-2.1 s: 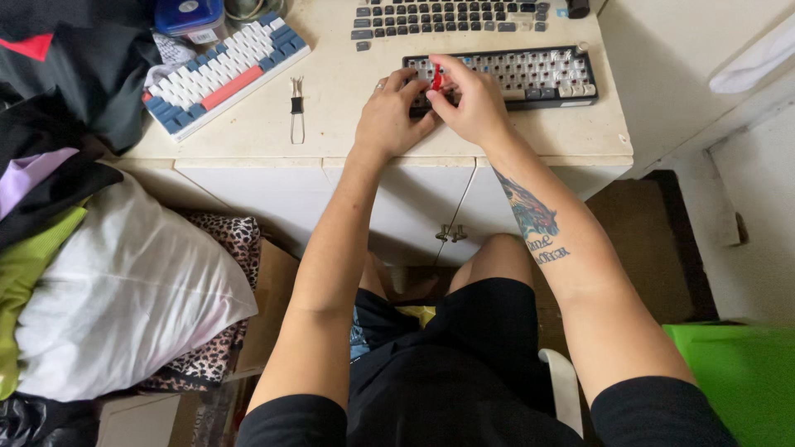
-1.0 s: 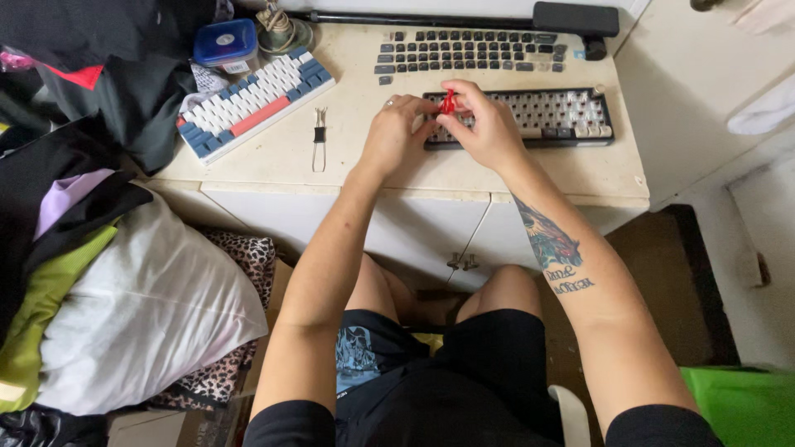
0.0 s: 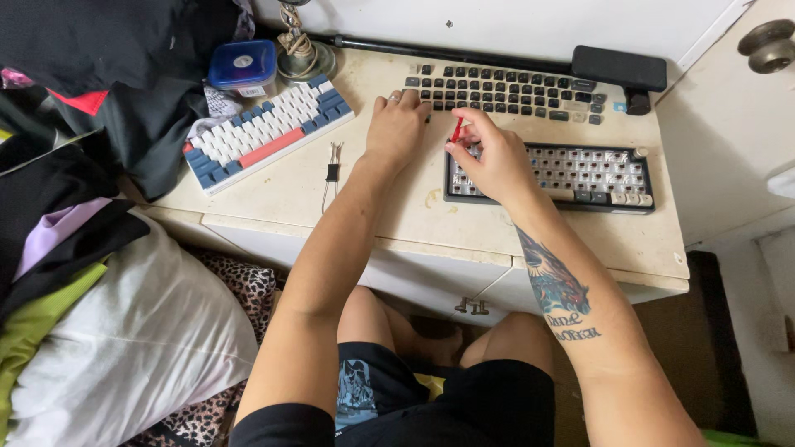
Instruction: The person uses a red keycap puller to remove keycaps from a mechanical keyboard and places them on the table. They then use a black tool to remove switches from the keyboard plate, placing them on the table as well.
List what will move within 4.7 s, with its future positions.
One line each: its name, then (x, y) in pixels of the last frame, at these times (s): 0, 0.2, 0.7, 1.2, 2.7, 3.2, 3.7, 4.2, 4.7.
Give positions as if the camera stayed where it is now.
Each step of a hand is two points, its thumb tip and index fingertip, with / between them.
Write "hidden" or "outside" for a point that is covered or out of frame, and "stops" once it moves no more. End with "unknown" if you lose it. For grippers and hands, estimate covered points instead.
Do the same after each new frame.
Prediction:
red keycap puller: (457, 129) (458, 129) (461, 131) (463, 130) (513, 185) (506, 171) (500, 173) (502, 173) (490, 164)
dark grey keycap: hidden hidden hidden hidden (488, 187) (488, 187) (485, 186) (485, 186) (472, 173)
left hand: (417, 122)/(425, 111) (416, 133)/(420, 121) (405, 122)/(413, 103) (403, 124)/(408, 113) (469, 212)/(475, 194) (467, 213)/(477, 196) (465, 211)/(475, 196) (465, 211)/(473, 197) (464, 185)/(465, 169)
right hand: (448, 149)/(456, 114) (450, 147)/(458, 113) (452, 147)/(460, 114) (453, 148)/(462, 113) (499, 199)/(505, 179) (496, 189)/(499, 172) (497, 191)/(497, 179) (495, 192)/(498, 179) (484, 183)/(482, 163)

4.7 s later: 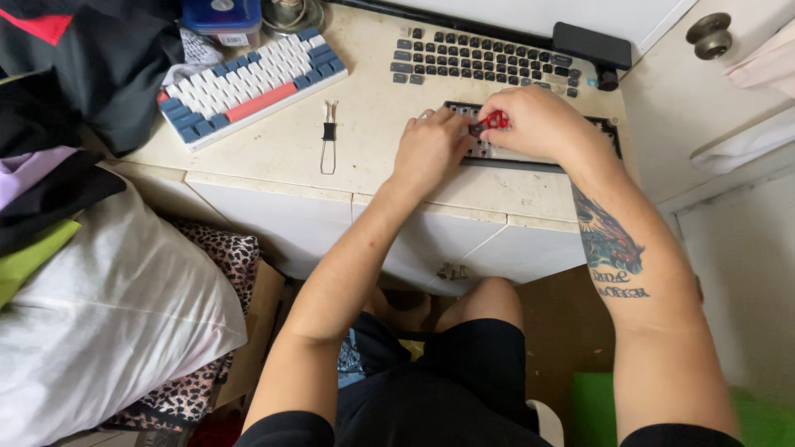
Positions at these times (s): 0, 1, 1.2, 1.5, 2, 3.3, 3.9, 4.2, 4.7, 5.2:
red keycap puller: (493, 120) (475, 89) (473, 92) (475, 91) (476, 92) (548, 138) (544, 131) (544, 130) (534, 129) (544, 123)
black mechanical keyboard: (532, 138) (532, 138) (532, 138) (532, 138) (532, 138) (526, 126) stops
dark grey keycap: (416, 79) (416, 79) (430, 74) (431, 73) (432, 74) (416, 66) stops
dark grey keycap: (476, 129) hidden hidden hidden hidden (432, 67) stops
long beige spacebar keycap: (529, 147) (529, 147) (529, 147) (529, 147) (529, 147) (529, 147) (529, 147) (529, 147) (529, 147) (522, 132)
left hand: (466, 141)/(468, 125) (418, 82)/(425, 60) (415, 91)/(430, 71) (409, 85)/(416, 73) (417, 86)/(432, 68) (503, 169)/(512, 142) stops
right hand: (486, 139)/(484, 120) (461, 100)/(466, 85) (459, 101)/(463, 85) (459, 102)/(465, 87) (458, 100)/(464, 85) (536, 148)/(538, 130) (537, 147)/(537, 133) (538, 147)/(538, 131) (530, 143)/(532, 127) (535, 138)/(539, 126)

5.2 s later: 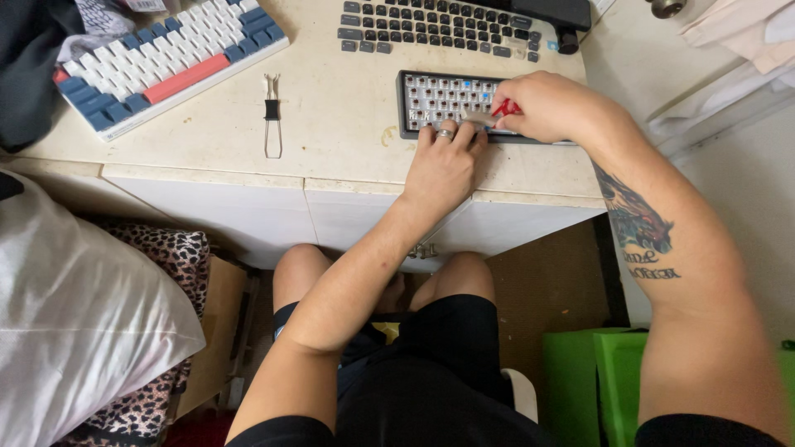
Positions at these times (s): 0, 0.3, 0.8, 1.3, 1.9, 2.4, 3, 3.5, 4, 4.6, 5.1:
red keycap puller: (507, 109) (500, 111) (518, 117) (522, 118) (529, 113) (516, 101) (480, 60) (521, 32) (468, 58) stops
long beige spacebar keycap: (484, 119) (485, 121) (490, 129) (484, 126) (487, 125) (481, 110) (431, 67) (459, 62) (430, 55) stops
left hand: (468, 160)/(478, 133) (468, 160)/(478, 134) (469, 164)/(483, 135) (500, 168)/(509, 135) (501, 168)/(509, 137) (468, 122)/(471, 90) (410, 65)/(407, 57) (432, 62)/(434, 56) (388, 50)/(406, 49) (376, 50)/(379, 49) (372, 49)/(379, 45)
right hand: (499, 126)/(502, 113) (496, 126)/(499, 114) (513, 135)/(512, 120) (520, 133)/(520, 121) (520, 130)/(517, 115) (511, 120)/(515, 102) (465, 72)/(468, 58) (500, 34)/(509, 19) (453, 68)/(460, 56) (451, 70)/(463, 61) (451, 70)/(462, 62)

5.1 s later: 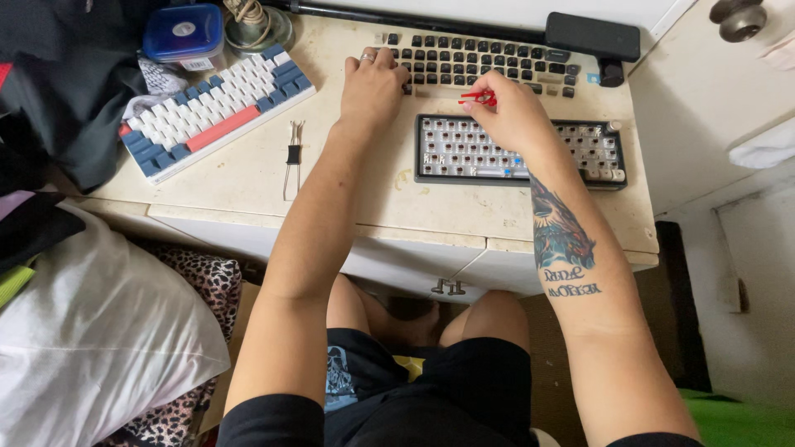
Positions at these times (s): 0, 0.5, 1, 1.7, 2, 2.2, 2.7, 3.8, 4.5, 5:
red keycap puller: (482, 97) (545, 83) (581, 157) (536, 180) (533, 185) (531, 186) (518, 180) (516, 176) (523, 169) (521, 159)
black mechanical keyboard: (520, 151) (513, 146) (511, 144) (464, 166) stops
dark grey keycap: hidden hidden (505, 187) (505, 187) (505, 187) (505, 187) (505, 187) (507, 185) (507, 180) (503, 163)
left hand: (392, 87)/(399, 82) (467, 149)/(469, 126) (516, 173)/(515, 167) (470, 204)/(472, 195) (485, 213)/(489, 191) (484, 217)/(491, 192) (485, 219)/(496, 194) (486, 218)/(496, 195) (485, 220)/(494, 195) (492, 169)/(497, 150)
right hand: (463, 106)/(476, 97) (521, 96)/(535, 78) (565, 168)/(570, 151) (524, 194)/(528, 171) (522, 196)/(525, 174) (519, 196)/(521, 175) (517, 192)/(519, 176) (520, 189)/(523, 174) (520, 184)/(522, 173) (515, 174)/(514, 155)

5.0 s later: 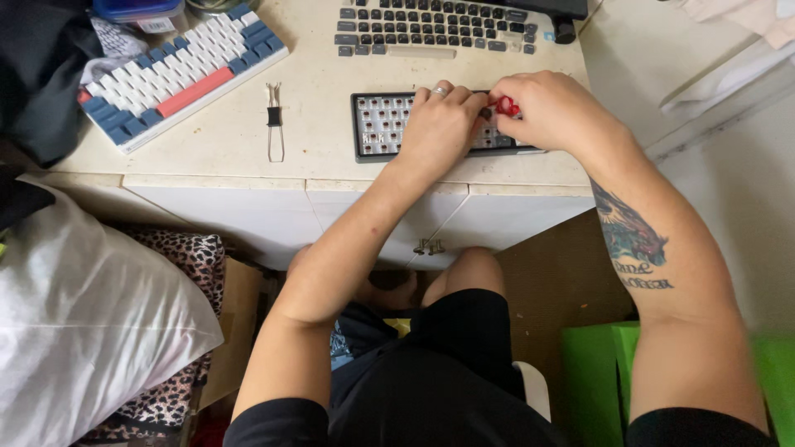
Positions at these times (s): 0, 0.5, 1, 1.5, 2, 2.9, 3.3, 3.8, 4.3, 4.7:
red keycap puller: (504, 107) (503, 62) (519, 44) (514, 43) (508, 36) (481, 49) (521, 71) (520, 129) (511, 123) (512, 122)
dark grey keycap: (487, 113) (476, 66) (466, 30) (468, 46) (460, 47) stops
left hand: (476, 120)/(480, 99) (469, 72)/(464, 62) (470, 39)/(468, 29) (459, 48)/(457, 42) (473, 93)/(460, 70) (482, 160)/(467, 116) (479, 161)/(479, 135) (488, 170)/(488, 142) stops
right hand: (499, 122)/(498, 103) (485, 73)/(489, 56) (503, 56)/(508, 40) (501, 55)/(507, 39) (494, 47)/(500, 34) (467, 61)/(470, 46) (506, 88)/(505, 69) (512, 142)/(510, 121) stops

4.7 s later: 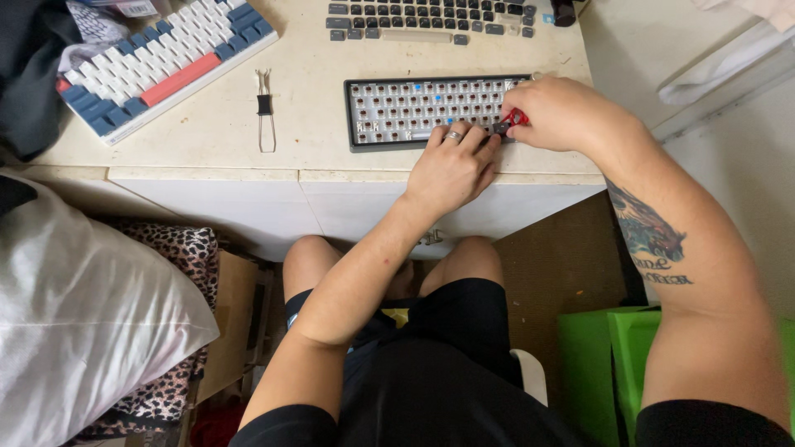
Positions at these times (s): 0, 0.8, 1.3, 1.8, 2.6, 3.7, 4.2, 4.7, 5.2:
red keycap puller: (514, 118) (517, 108) (524, 85) (544, 24) (511, 38) (542, 60) (543, 117) (540, 111) (529, 106)
dark grey keycap: (501, 127) (499, 121) (502, 90) (504, 27) hidden (481, 33) stops
left hand: (491, 169)/(493, 137) (488, 170)/(492, 138) (490, 104)/(488, 84) (488, 31)/(488, 22) (459, 34)/(460, 25) (510, 151)/(511, 123) (511, 150)/(512, 126) stops
right hand: (513, 133)/(513, 118) (511, 127)/(513, 112) (517, 102)/(513, 79) (525, 36)/(531, 24) (498, 55)/(499, 39) (524, 79)/(527, 58) (533, 128)/(532, 109) (534, 123)/(532, 106) (533, 116)/(529, 107)

